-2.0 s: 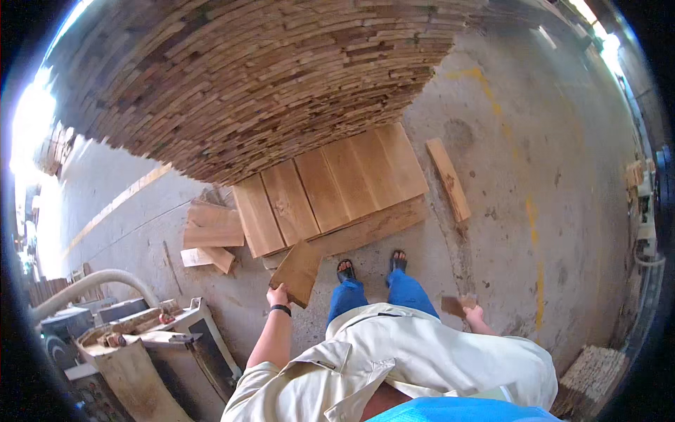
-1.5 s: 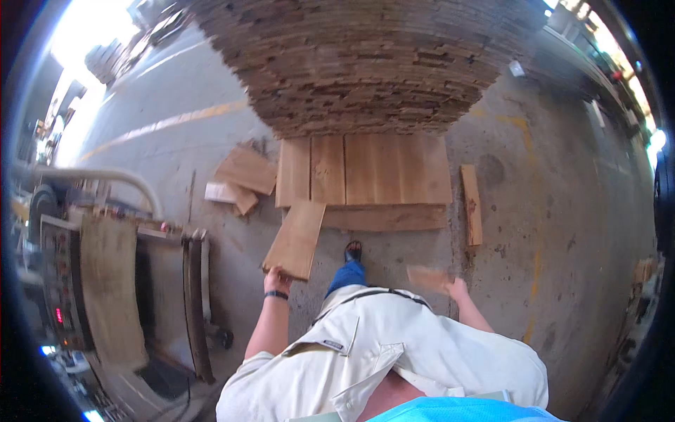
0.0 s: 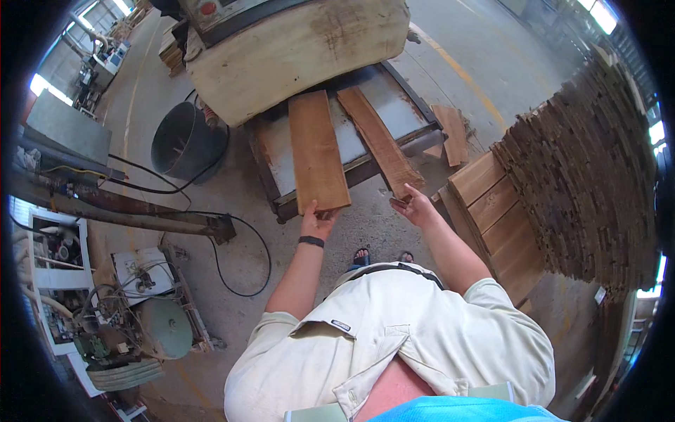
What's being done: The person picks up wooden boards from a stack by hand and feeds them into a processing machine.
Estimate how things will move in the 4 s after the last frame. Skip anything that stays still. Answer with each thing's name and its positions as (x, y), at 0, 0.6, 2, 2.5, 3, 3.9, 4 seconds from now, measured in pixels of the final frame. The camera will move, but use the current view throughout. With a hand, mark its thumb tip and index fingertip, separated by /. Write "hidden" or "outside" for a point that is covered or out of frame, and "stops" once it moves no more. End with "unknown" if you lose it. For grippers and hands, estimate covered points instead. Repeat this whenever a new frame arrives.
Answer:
wide brown wooden board: (317, 151) (327, 137) (308, 95) (311, 91) (315, 91) hidden hidden
narrow rough-edged wooden board: (380, 139) (367, 124) (341, 86) (342, 81) (342, 81) hidden hidden
left hand: (316, 201)/(317, 199) (335, 193)/(340, 192) (315, 127)/(317, 126) (314, 113)/(316, 110) (391, 155)/(395, 152) (460, 187)/(460, 188) (466, 180)/(467, 182)
right hand: (406, 185)/(399, 189) (404, 175)/(397, 178) (361, 109)/(359, 113) (413, 145)/(407, 146) (449, 242)/(448, 241) (446, 291)/(445, 291) (454, 279)/(454, 280)

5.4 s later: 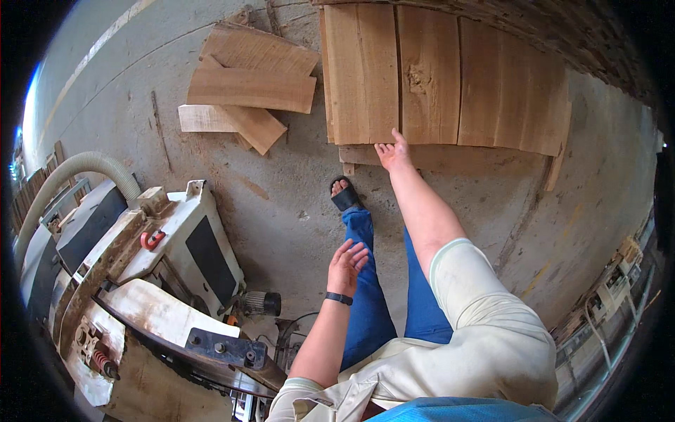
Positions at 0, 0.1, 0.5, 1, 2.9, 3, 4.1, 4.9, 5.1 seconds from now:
wide pale wooden board: (362, 76) (363, 75) (362, 88) (352, 120) outside outside (263, 421) (241, 408) (232, 406)
wooden board with a large knot: (428, 78) (428, 78) (428, 78) (426, 79) outside outside (241, 394) (215, 374) (205, 367)
left hand: (350, 251)/(351, 241) (349, 245)/(350, 235) (337, 181)/(345, 176) (333, 200)/(327, 192) outside outside (321, 393)/(307, 393) (282, 384)/(266, 383) (266, 383)/(250, 382)
right hand: (393, 127)/(393, 140) (394, 129)/(391, 141) (389, 165)/(384, 167) (443, 122)/(429, 128) (442, 418)/(425, 403) outside/(397, 415) (320, 389)/(293, 386) (253, 373)/(237, 370) (234, 368)/(220, 366)

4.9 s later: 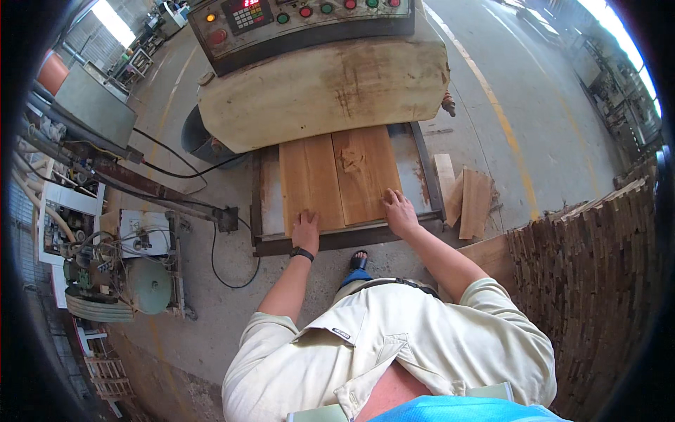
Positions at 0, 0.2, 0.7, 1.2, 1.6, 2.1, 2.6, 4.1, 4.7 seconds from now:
wide pale wooden board: (310, 181) (310, 169) (305, 157) (307, 151) (306, 148) (315, 154) hidden hidden hidden
wooden board with a large knot: (365, 171) (367, 163) (364, 156) (364, 148) (366, 139) (366, 139) hidden hidden hidden
left hand: (315, 231)/(316, 214) (315, 213)/(316, 196) (310, 191)/(314, 179) (312, 175)/(313, 163) (315, 167)/(313, 152) (399, 262)/(411, 248) (419, 363)/(435, 361) (427, 348)/(431, 343) (441, 342)/(440, 336)
right hand: (390, 214)/(384, 199) (388, 197)/(382, 183) (384, 178)/(378, 163) (378, 186)/(374, 169) (416, 227)/(416, 217) (405, 347)/(411, 344) (349, 395)/(347, 395) (460, 343)/(453, 340) (463, 343)/(459, 341)

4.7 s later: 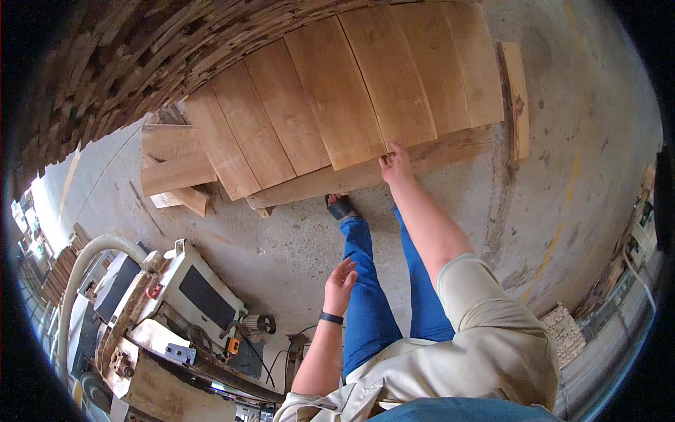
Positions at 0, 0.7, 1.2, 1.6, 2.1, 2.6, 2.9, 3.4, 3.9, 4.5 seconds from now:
plain tan wooden board: (335, 93) (329, 91) (301, 184) (267, 283) (261, 323) (251, 390) (237, 412) (244, 398) (230, 386) (229, 384)
plain tan wooden board: (388, 77) (409, 69) (453, 139) (469, 249) (431, 249) (368, 335) (269, 380) (215, 366) (201, 368) (200, 366)
left hand: (356, 273)/(349, 259) (319, 147)/(326, 142) (284, 232)/(285, 224) (264, 308)/(264, 300) (276, 361)/(275, 352) outside/(288, 412) outside (280, 411)/(275, 404) (271, 400)/(267, 391) (266, 391)/(255, 389)
right hand: (392, 141)/(390, 142) (407, 120)/(395, 120) (473, 192)/(479, 180) (482, 271)/(484, 258) (464, 299)/(465, 277) (440, 388)/(434, 368) outside/(349, 415) (257, 398)/(250, 387) (250, 392)/(244, 382) (235, 376)/(223, 379)

